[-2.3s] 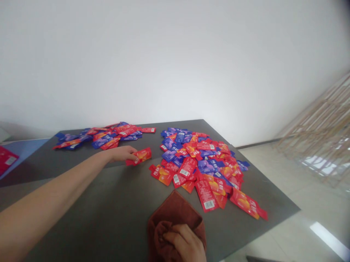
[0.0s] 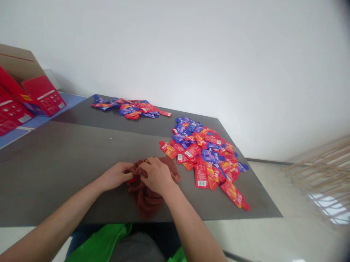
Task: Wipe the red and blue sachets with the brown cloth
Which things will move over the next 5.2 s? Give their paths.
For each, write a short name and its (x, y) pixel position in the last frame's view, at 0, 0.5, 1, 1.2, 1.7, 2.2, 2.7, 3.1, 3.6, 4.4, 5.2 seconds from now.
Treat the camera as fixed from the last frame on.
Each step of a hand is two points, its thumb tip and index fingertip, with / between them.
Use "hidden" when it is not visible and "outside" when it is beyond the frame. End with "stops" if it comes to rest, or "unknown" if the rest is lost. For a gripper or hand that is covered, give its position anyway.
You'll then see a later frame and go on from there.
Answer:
brown cloth: (151, 186) (160, 189) (164, 194) (163, 195) (158, 182) (161, 183) (165, 181) (159, 183) (161, 184) (169, 196) (165, 194)
red sachet: (137, 175) (141, 175) (146, 174) (146, 175) (141, 175) (145, 174) (146, 175) (141, 176) (144, 176) (146, 173) (145, 170)
left hand: (137, 176)/(134, 179) (137, 175)/(132, 180) (141, 176)/(137, 179) (142, 177)/(137, 181) (142, 176)/(137, 181) (140, 177)/(132, 181) (140, 177)/(132, 181) (140, 177)/(133, 181) (140, 177)/(133, 181) (140, 176)/(131, 181) (141, 170)/(140, 172)
right hand: (148, 170)/(147, 168) (154, 179)/(145, 162) (158, 178)/(155, 170) (158, 178)/(154, 170) (154, 179)/(153, 170) (156, 175)/(157, 171) (159, 170)/(160, 167) (154, 174)/(155, 170) (157, 172)/(158, 169) (166, 185)/(166, 181) (152, 183)/(157, 170)

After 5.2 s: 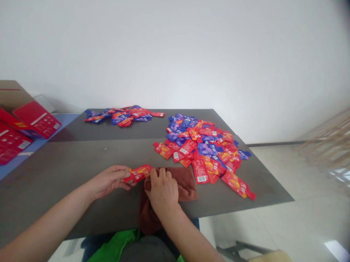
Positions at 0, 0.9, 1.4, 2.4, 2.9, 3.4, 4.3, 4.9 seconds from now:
brown cloth: (163, 195) (167, 212) (162, 202) (156, 185) (155, 188) (157, 191) (158, 190) (157, 193)
red sachet: (138, 175) (140, 193) (136, 195) (134, 195) hidden hidden (134, 191) (132, 194)
left hand: (133, 175)/(134, 177) (130, 193)/(131, 196) (137, 191)/(132, 198) (135, 196)/(132, 201) (134, 201)/(129, 208) (132, 196)/(126, 204) (130, 195)/(126, 202) (131, 195)/(129, 201)
right hand: (148, 187)/(153, 172) (155, 191)/(155, 194) unknown

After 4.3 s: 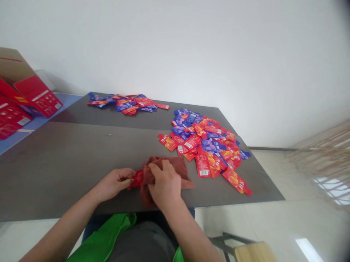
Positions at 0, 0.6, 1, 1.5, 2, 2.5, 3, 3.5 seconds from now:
brown cloth: (162, 179) (161, 182) (165, 179) (160, 183) (162, 182) (161, 183) (157, 185) (173, 191)
red sachet: (138, 178) (136, 181) (140, 177) (132, 181) (134, 181) (134, 182) (130, 180) (145, 175)
right hand: (153, 175)/(153, 169) (148, 178)/(148, 175) (156, 172)/(157, 167) (148, 176)/(149, 174) (153, 176)/(153, 173) (148, 176)/(149, 175) (145, 178)/(147, 176) (161, 190)/(159, 184)

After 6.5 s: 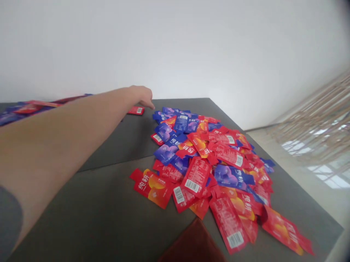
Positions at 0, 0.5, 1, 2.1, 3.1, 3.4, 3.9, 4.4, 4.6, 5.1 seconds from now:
red sachet: (135, 111) (118, 136) (71, 206) outside outside outside outside outside outside outside
left hand: (151, 108)/(144, 105) (143, 120)/(138, 124) (111, 197)/(98, 213) outside outside outside outside outside outside outside

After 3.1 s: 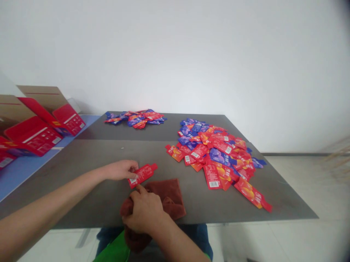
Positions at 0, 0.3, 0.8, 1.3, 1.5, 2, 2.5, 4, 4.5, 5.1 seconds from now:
brown cloth: (152, 210) (152, 210) (152, 210) (150, 183) (165, 174) (169, 180) (169, 180) (163, 183) (161, 184) (151, 188)
red sachet: (142, 175) (143, 173) (144, 175) (143, 177) (142, 177) (144, 179) (144, 179) (140, 183) (139, 183) hidden
left hand: (138, 176)/(137, 174) (139, 176)/(137, 176) (141, 180)/(136, 183) stops
right hand: (124, 215)/(131, 200) (124, 214)/(131, 198) (131, 211)/(135, 197) (138, 182)/(138, 176) (156, 168)/(158, 165) (159, 167)/(161, 167) (159, 168)/(161, 166) (151, 174)/(152, 172) (151, 174)/(152, 172) (142, 178)/(145, 177)

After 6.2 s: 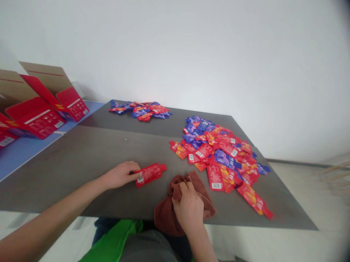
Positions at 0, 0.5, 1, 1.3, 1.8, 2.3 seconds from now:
left hand: (143, 175)/(138, 179) (130, 185)/(134, 183) (145, 191)/(143, 185) (145, 194)/(145, 181) (145, 183)/(148, 181) (146, 173)/(144, 175)

